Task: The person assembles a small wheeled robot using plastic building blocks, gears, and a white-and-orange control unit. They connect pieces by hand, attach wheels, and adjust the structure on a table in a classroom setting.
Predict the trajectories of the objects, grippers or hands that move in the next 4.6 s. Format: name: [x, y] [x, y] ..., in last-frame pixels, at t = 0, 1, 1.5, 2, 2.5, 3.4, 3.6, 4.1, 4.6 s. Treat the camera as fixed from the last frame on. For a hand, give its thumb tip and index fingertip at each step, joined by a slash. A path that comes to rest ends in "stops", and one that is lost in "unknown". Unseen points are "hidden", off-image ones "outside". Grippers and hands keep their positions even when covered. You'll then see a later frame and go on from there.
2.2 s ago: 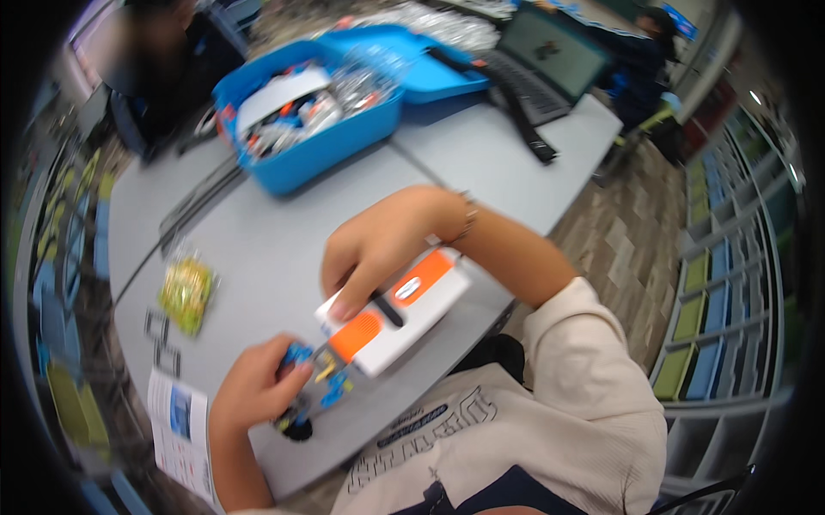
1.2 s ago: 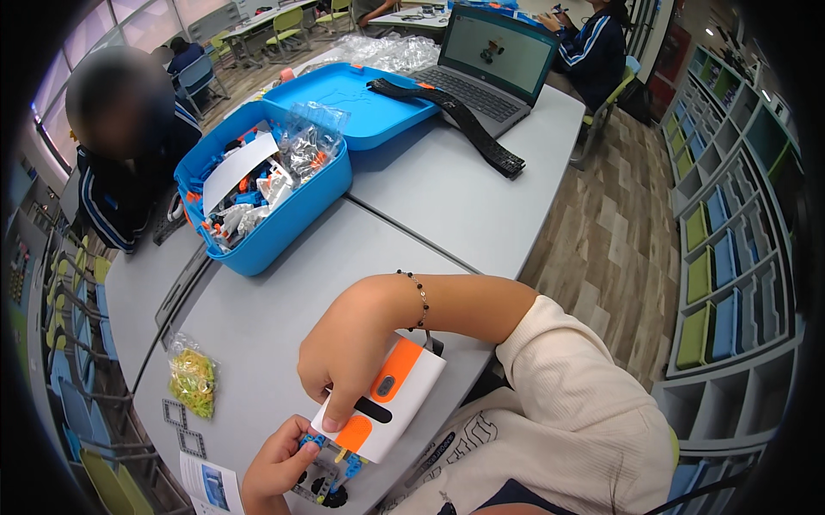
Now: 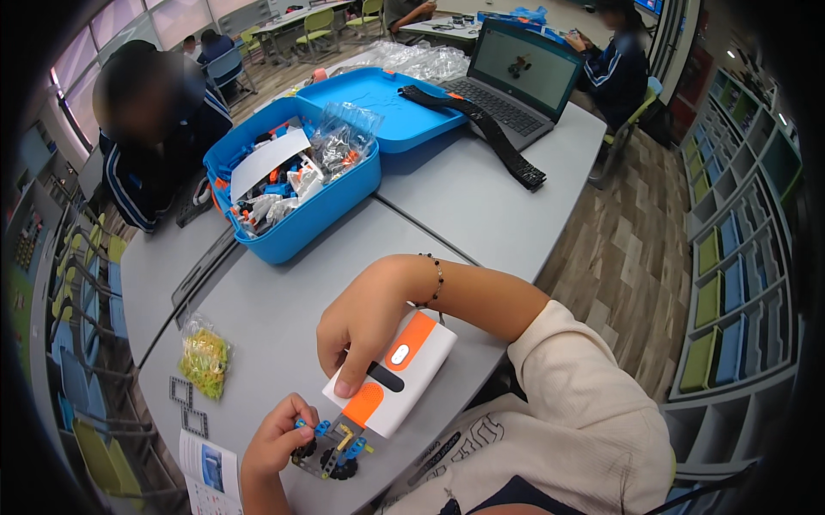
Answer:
wheeled block robot with white-and-orange control unit: [374, 390] [371, 387] [374, 396] [371, 395] [370, 394] [365, 399] [364, 400] [356, 388] [345, 367]
left hand: [310, 430]/[306, 423] [335, 436]/[326, 399] [346, 438]/[333, 397] [341, 432]/[327, 396] [336, 434]/[324, 393] [340, 439]/[328, 401] [340, 443]/[332, 405] [316, 436]/[282, 388] [332, 434]/[323, 427]
right hand: [347, 400]/[375, 369] [355, 368]/[357, 363] [364, 376]/[359, 371] [360, 369]/[356, 370] [363, 361]/[354, 364] [357, 357]/[349, 369] [358, 358]/[352, 371] [344, 352]/[341, 364] [323, 335]/[328, 346]

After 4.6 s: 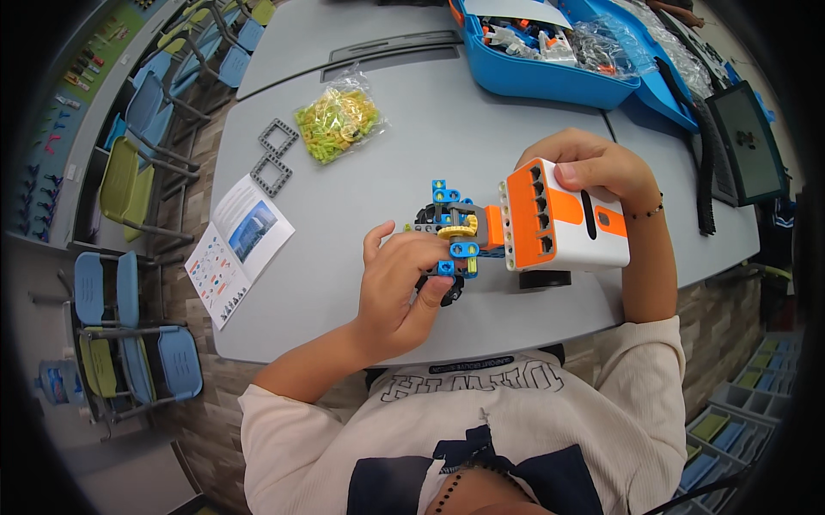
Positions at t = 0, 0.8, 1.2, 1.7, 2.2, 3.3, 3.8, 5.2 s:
wheeled block robot with white-and-orange control unit: [535, 225] [511, 221] [506, 224] [507, 225] [510, 230] [513, 236] [514, 248] [509, 291]
left hand: [456, 278]/[449, 264] [433, 245]/[414, 251] [433, 253]/[418, 238] [428, 256]/[414, 234] [430, 270]/[426, 250] [423, 274]/[423, 237] [445, 302]/[414, 168] [455, 346]/[462, 259]
right hand: [558, 181]/[518, 193] [525, 162]/[504, 195] [511, 172]/[504, 193] [513, 165]/[515, 199] [517, 167]/[510, 203] [511, 183]/[534, 222] [515, 209]/[528, 238] [558, 335]/[523, 252]

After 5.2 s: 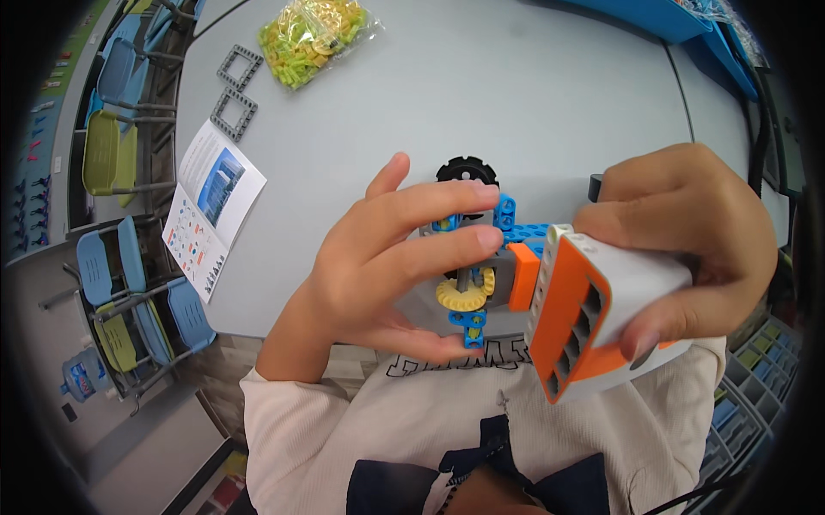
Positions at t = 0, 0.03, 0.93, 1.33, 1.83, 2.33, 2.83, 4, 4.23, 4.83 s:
wheeled block robot with white-and-orange control unit: [561, 294] [560, 293] [559, 281] [555, 270] [557, 273] [557, 269] [559, 270] [575, 201] [583, 152] [525, 100]
left hand: [475, 343]/[494, 237] [475, 348]/[493, 240] [480, 317]/[436, 330] [472, 313]/[429, 321] [472, 320]/[429, 321] [465, 317]/[437, 316] [461, 314]/[441, 313] [458, 237]/[429, 216] [450, 167]/[424, 150] [413, 55]/[401, 43]
right hand: [616, 384]/[587, 235] [611, 389]/[587, 236] [605, 399]/[592, 244] [613, 396]/[598, 226] [633, 392]/[618, 226] [616, 390]/[610, 216] [625, 388]/[623, 230] [621, 196]/[599, 158] [599, 76]/[583, 120] [593, 57]/[596, 99]

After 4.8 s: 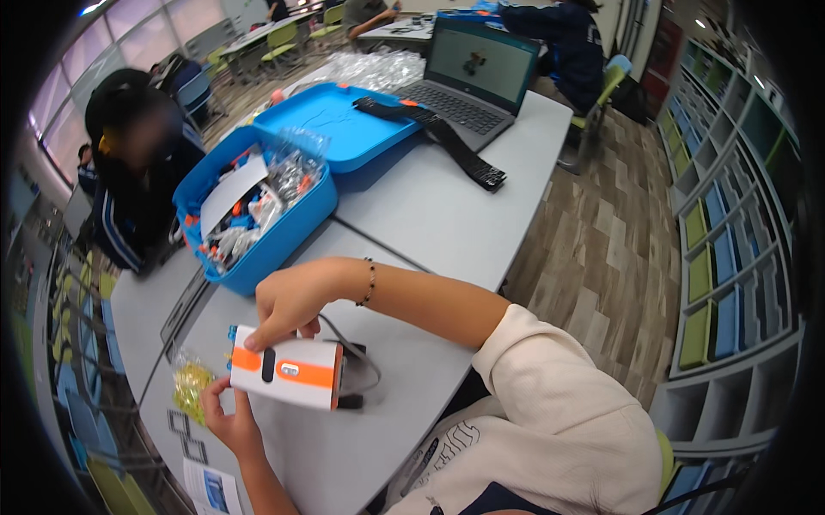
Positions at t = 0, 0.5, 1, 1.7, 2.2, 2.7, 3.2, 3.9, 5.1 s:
wheeled block robot with white-and-orange control unit: [284, 370] [289, 373] [303, 386] [315, 393] [314, 392] [323, 377] [332, 345] [327, 373] [332, 399]
left hand: [239, 384]/[230, 382] [252, 365]/[238, 360] [258, 375]/[239, 373] [258, 385]/[246, 372] [264, 377]/[248, 374] [271, 372]/[255, 350] [300, 366]/[266, 326] [298, 366]/[264, 339] [297, 381]/[268, 358]
right hand: [255, 354]/[297, 341] [242, 312]/[246, 307] [244, 350]/[246, 345] [246, 362]/[253, 359] [248, 359]/[256, 357] [256, 351]/[255, 346] [259, 326]/[258, 317] [285, 334]/[266, 329] [270, 328]/[264, 343]

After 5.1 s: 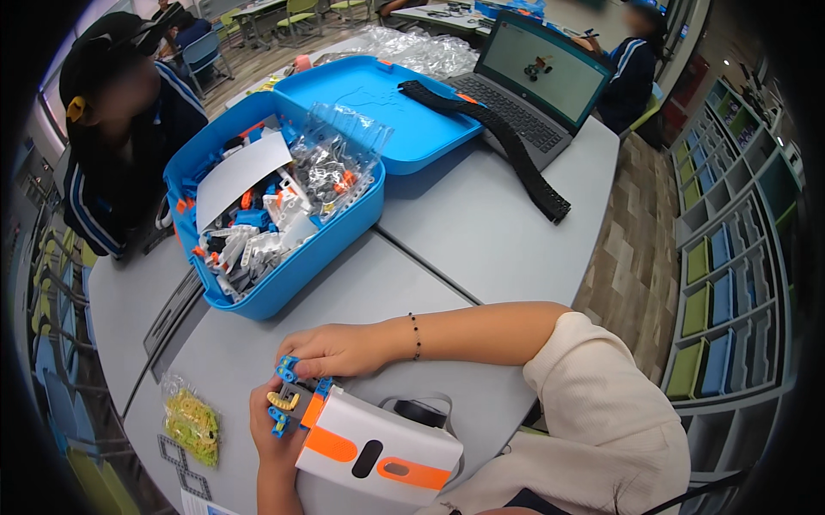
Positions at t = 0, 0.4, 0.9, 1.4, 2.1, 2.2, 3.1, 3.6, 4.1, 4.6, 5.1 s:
wheeled block robot with white-and-orange control unit: [361, 442] [380, 430] [399, 402] [398, 409] [390, 421] [389, 421] [395, 429] [397, 433] [404, 436] [401, 425] [414, 384]
left hand: [311, 411]/[276, 383] [316, 413]/[287, 375] [326, 410]/[289, 370] [319, 429]/[287, 406] [322, 425]/[306, 420] [320, 426]/[303, 419] [337, 452]/[320, 442] [340, 453]/[318, 444] [345, 451]/[320, 441] [343, 435]/[318, 410] [352, 417]/[310, 364]
right hand: [297, 375]/[282, 382] [304, 369]/[303, 375] [305, 353]/[292, 366] [297, 371]/[260, 349] [326, 421]/[312, 405] [325, 423]/[312, 403] [330, 422]/[325, 405] [336, 428]/[328, 411] [345, 433]/[334, 418] [312, 404]/[284, 389] [515, 467]/[481, 343]

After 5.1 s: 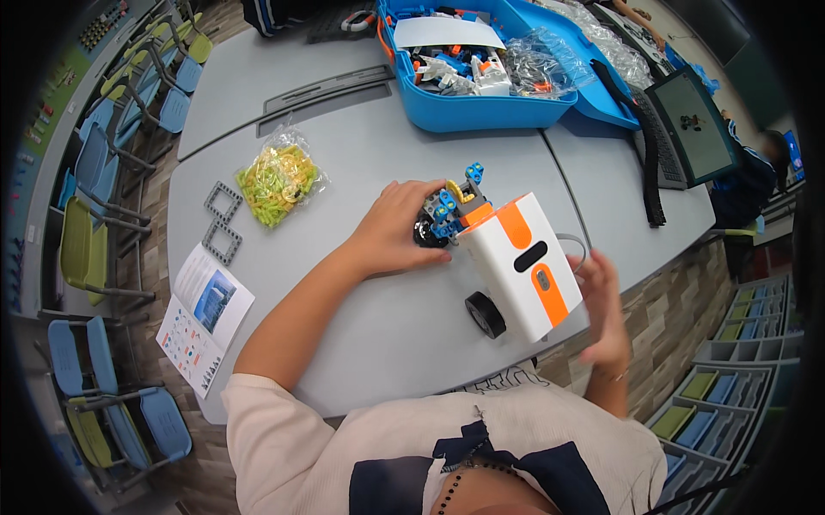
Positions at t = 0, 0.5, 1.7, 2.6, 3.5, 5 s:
wheeled block robot with white-and-orange control unit: [505, 257] [513, 223] [494, 236] [463, 240] [447, 245] [447, 249]
left hand: [440, 254]/[443, 185] [430, 236]/[419, 172] [370, 288]/[340, 217] [331, 268]/[336, 248] [321, 267]/[327, 251] [321, 269]/[328, 256]
right hand: [568, 355]/[587, 245] [522, 288]/[564, 222] [626, 227]/[621, 170] [655, 177]/[655, 177] [654, 176]/[654, 172] [658, 180]/[658, 180]

